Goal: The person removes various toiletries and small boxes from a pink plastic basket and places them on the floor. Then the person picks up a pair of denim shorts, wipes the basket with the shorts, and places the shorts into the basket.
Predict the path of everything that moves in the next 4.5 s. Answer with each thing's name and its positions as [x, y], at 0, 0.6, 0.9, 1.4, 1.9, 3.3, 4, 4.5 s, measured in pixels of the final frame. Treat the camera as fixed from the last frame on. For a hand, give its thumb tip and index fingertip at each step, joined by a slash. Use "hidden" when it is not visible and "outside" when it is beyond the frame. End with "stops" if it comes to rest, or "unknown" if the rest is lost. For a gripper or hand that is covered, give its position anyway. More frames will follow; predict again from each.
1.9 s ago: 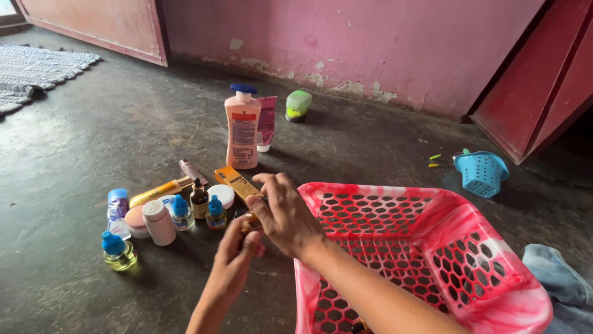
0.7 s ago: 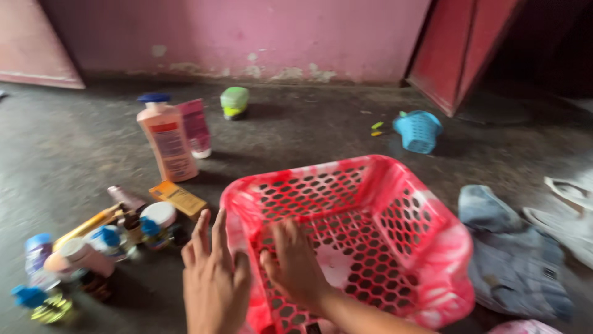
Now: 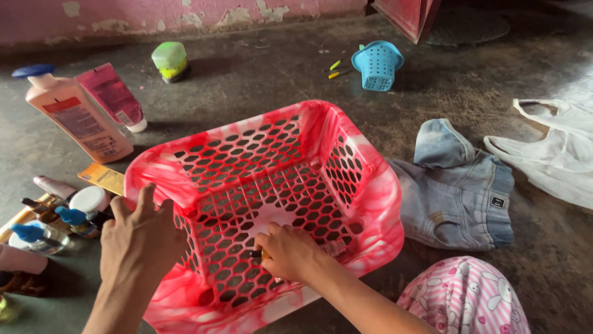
pink plastic basket: [264, 213] [266, 219] [266, 219] [282, 202] stops
slim pale pink tube: [329, 249] [337, 251] [334, 254] [100, 283] [48, 259] outside stops
glass dropper with gold collar: [262, 253] [267, 271] [256, 261] [130, 171] outside hidden [20, 277] [6, 280]
left hand: [180, 236]/[170, 208] [174, 230]/[175, 202] [176, 224]/[174, 195] [56, 231]/[112, 205] [87, 263]/[91, 245] [69, 249]/[78, 234] [25, 279]/[47, 262] [54, 271]/[42, 263]
right hand: [264, 264]/[262, 248] [260, 288]/[278, 266] [245, 275]/[270, 271] [174, 119]/[170, 164] [18, 158]/[64, 184] outside/[26, 244] [0, 234]/[34, 230] outside/[32, 232]

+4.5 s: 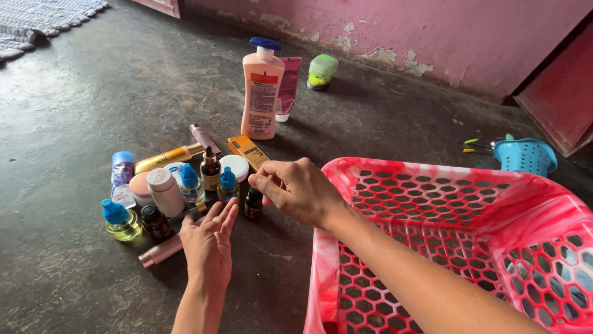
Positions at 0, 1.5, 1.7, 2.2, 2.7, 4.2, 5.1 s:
pink plastic basket: [445, 255] [429, 269] [423, 261] [418, 251] [401, 237] [389, 311] [401, 327]
denim shorts: [567, 283] [567, 283] [567, 283] [567, 283] outside [448, 322] [471, 316]
left hand: [218, 220]/[200, 205] outside/[486, 286] outside/[467, 289] [438, 327]/[454, 274] [413, 304]/[430, 254] [338, 231]/[358, 191] [341, 220]/[351, 195]
right hand: [252, 178]/[261, 188] outside outside outside outside/[568, 332] outside/[412, 326] [510, 311]/[505, 259]

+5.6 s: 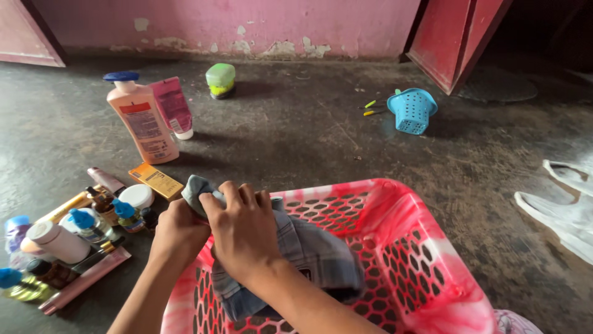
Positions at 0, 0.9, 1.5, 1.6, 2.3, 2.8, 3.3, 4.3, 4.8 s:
pink plastic basket: [324, 269] [340, 249] [329, 251] [328, 251] [339, 259] [333, 251] [341, 239] [341, 236] [351, 235]
denim shorts: [287, 255] [304, 224] [267, 263] [252, 282] [257, 280] [306, 304] [300, 261] [327, 256] [334, 198]
left hand: [207, 223]/[203, 213] [214, 219]/[209, 200] [181, 200]/[200, 198] [164, 198]/[201, 197] [193, 220]/[213, 221] [195, 222]/[204, 214] [232, 201]/[214, 168] [231, 202]/[227, 158] [235, 199]/[218, 162]
right hand: [222, 219]/[209, 195] [246, 194]/[240, 178] [247, 214]/[219, 187] [211, 233]/[171, 211] [228, 220]/[198, 208] outside/[228, 320] [277, 310]/[240, 301] [282, 276]/[272, 263] [286, 158]/[261, 130]

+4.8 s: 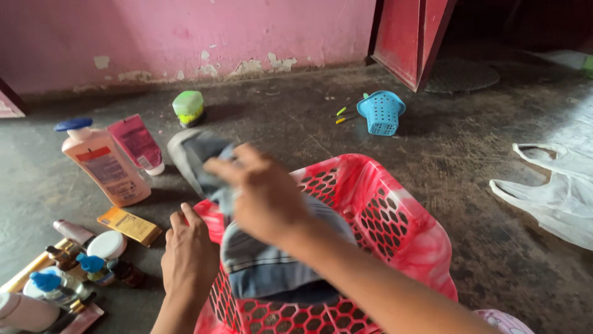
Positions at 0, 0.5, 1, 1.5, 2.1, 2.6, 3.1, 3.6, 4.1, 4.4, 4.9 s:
pink plastic basket: [329, 255] [314, 264] [326, 257] [317, 265] [325, 255] [340, 252] [332, 258] [333, 260] [334, 164] [264, 214] [267, 255]
denim shorts: [273, 246] [347, 213] [308, 267] [288, 240] [309, 269] [279, 238] [374, 215] [398, 206] [337, 321] outside [281, 311]
left hand: [205, 238]/[182, 202] [208, 243]/[194, 195] [216, 214]/[199, 198] [209, 234]/[202, 195] [211, 241]/[201, 194] [214, 245]/[210, 199] [219, 240]/[209, 195] [203, 229]/[196, 187] [258, 203]/[278, 201] [202, 263]/[197, 238] [212, 239]/[202, 231]
right hand: [245, 192]/[215, 169] [353, 178]/[348, 156] [228, 283]/[219, 261] [290, 213]/[263, 193] [274, 269]/[263, 266] [250, 201]/[231, 181] [387, 171]/[394, 163] [425, 144]/[423, 156] [317, 289]/[305, 249] outside/[307, 275] [241, 290]/[247, 232]

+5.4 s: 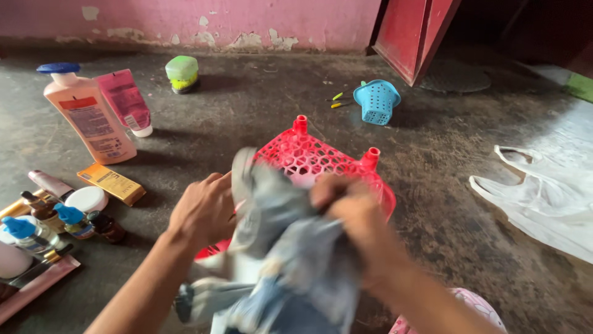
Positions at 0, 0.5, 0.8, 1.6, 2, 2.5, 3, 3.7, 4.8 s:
pink plastic basket: [301, 190] [274, 234] [286, 214] [287, 229] [287, 221] [274, 227] [304, 226] [303, 219] [290, 229]
denim shorts: [283, 255] [354, 159] [317, 257] [333, 278] [325, 255] [323, 244] [295, 254] [303, 249] [295, 296]
left hand: [254, 205]/[250, 192] [241, 203]/[219, 175] [241, 197]/[219, 170] [237, 200]/[226, 169] [238, 199]/[226, 166] [241, 207]/[234, 173] [237, 212]/[238, 175] [228, 209]/[198, 158] [220, 190]/[191, 163]
right hand: [327, 211]/[319, 201] [325, 108]/[360, 69] [286, 230]/[271, 217] [339, 255]/[303, 237] [284, 200]/[289, 164] [365, 182]/[366, 148] [248, 247]/[251, 199] [263, 257]/[247, 219] [287, 283]/[262, 261]

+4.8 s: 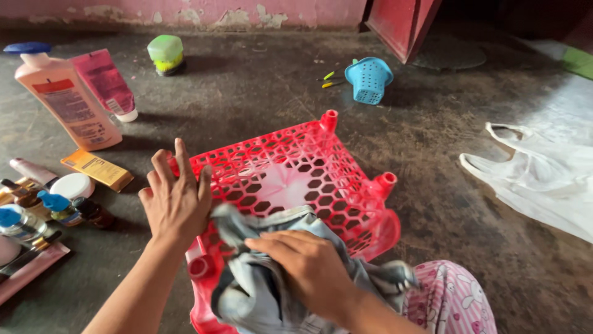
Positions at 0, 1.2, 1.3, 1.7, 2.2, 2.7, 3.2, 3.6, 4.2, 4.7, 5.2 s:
pink plastic basket: [283, 209] [279, 188] [278, 179] [306, 159] [290, 174] [274, 211] [250, 213] [253, 204] [258, 216] [227, 203] [254, 214]
denim shorts: [287, 274] [367, 173] [350, 184] [349, 189] [382, 198] [413, 126] [304, 203] [309, 189] [360, 190] [373, 194] [514, 158]
left hand: [209, 170]/[177, 143] [339, 166]/[323, 145] [340, 168]/[328, 152] [344, 162]/[335, 130] [345, 163]/[334, 130] [255, 175]/[248, 139] [201, 221]/[216, 196] [220, 200]/[205, 165] [166, 219]/[156, 211] [144, 183]/[140, 165] [179, 146]/[178, 132]
right hand: [279, 262]/[253, 240] [361, 164]/[356, 161] [352, 171]/[347, 167] [328, 180]/[325, 177] [374, 179]/[368, 173] [465, 54]/[446, 34] [256, 203]/[236, 169] [261, 170]/[257, 152] [412, 147]/[397, 120] [486, 134]/[416, 91] [486, 81]/[443, 80]

